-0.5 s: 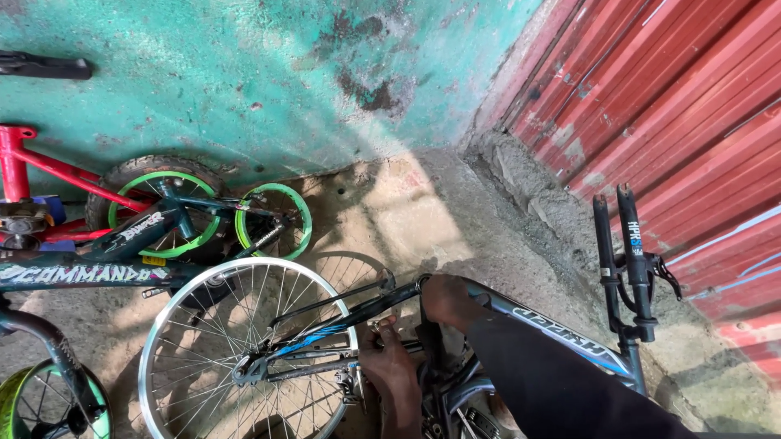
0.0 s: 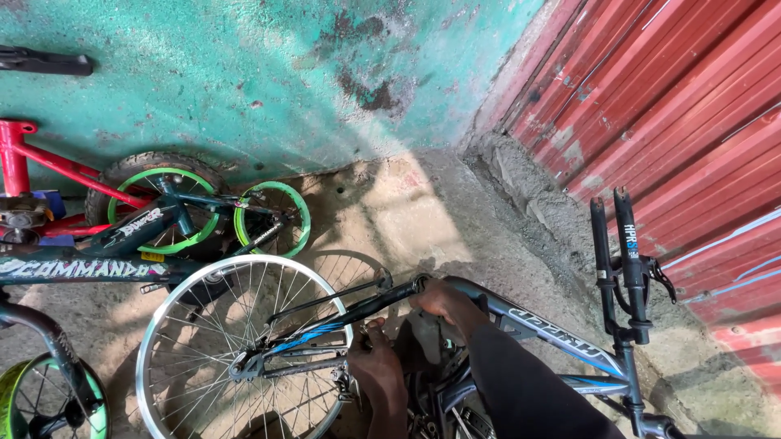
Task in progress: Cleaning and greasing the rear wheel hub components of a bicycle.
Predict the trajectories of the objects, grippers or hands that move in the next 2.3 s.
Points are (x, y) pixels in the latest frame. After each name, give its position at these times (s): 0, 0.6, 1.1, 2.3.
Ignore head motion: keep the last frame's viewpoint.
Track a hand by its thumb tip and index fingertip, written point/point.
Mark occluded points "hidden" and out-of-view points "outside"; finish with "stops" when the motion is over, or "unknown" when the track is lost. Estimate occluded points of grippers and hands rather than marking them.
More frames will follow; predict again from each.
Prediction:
dark grey rag: hidden (377, 298) (428, 342) (444, 352)
left hand: (372, 328)/(385, 324) (373, 325)/(384, 321) (355, 321)/(371, 314) (391, 322)/(384, 317)
right hand: (412, 303)/(428, 300) (403, 264)/(392, 271) (457, 314)/(432, 312) (459, 352)/(456, 336)

